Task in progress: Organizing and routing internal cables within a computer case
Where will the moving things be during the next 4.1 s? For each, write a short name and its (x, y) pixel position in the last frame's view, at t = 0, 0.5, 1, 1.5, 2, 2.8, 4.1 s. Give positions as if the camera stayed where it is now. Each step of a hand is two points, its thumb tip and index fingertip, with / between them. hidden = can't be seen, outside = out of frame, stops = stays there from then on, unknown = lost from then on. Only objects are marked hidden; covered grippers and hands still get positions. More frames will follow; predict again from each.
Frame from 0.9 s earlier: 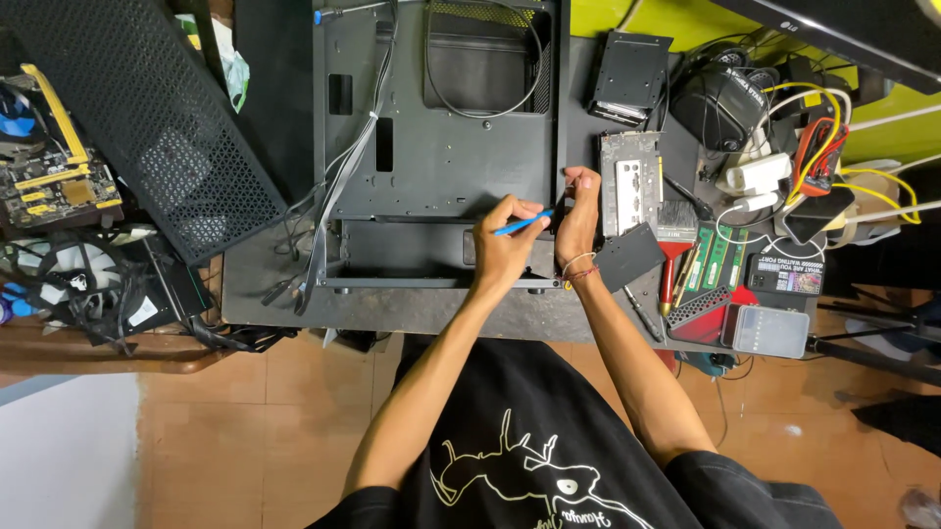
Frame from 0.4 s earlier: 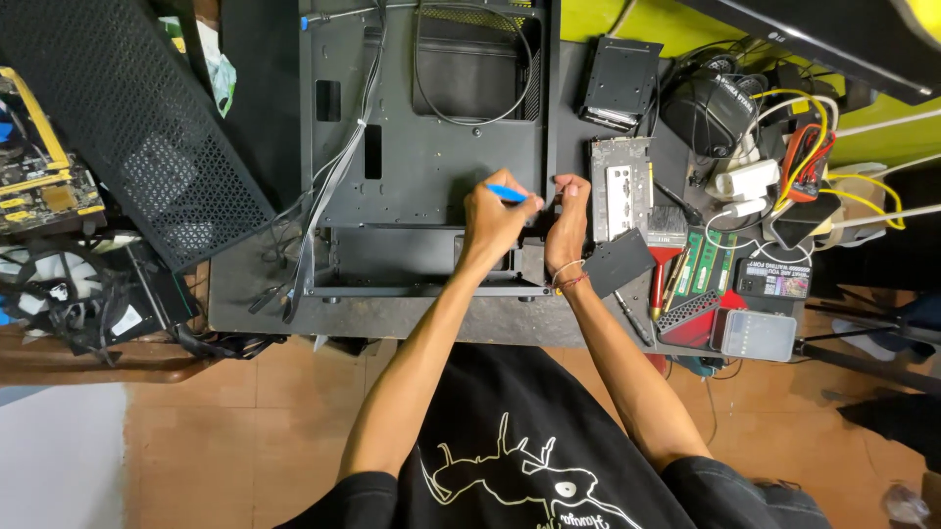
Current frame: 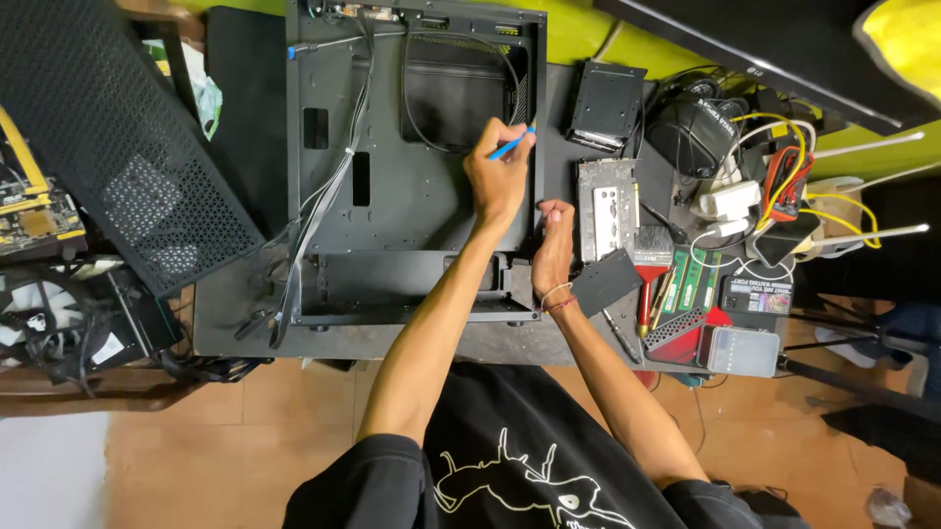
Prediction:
small blue-handled brush: (510, 144) (484, 232) (459, 229) (362, 230) (303, 236) (447, 217) (577, 171)
left hand: (530, 136)/(520, 139) (502, 243)/(494, 234) (428, 253)/(407, 223) (274, 273)/(274, 265) (273, 269)/(266, 252) (386, 263)/(392, 267) (599, 204)/(591, 196)
right hand: (560, 212)/(542, 209) (540, 218)/(535, 206) (505, 218)/(500, 220) (394, 252)/(396, 254) (327, 254)/(331, 255) (477, 258)/(471, 249) (623, 207)/(617, 185)

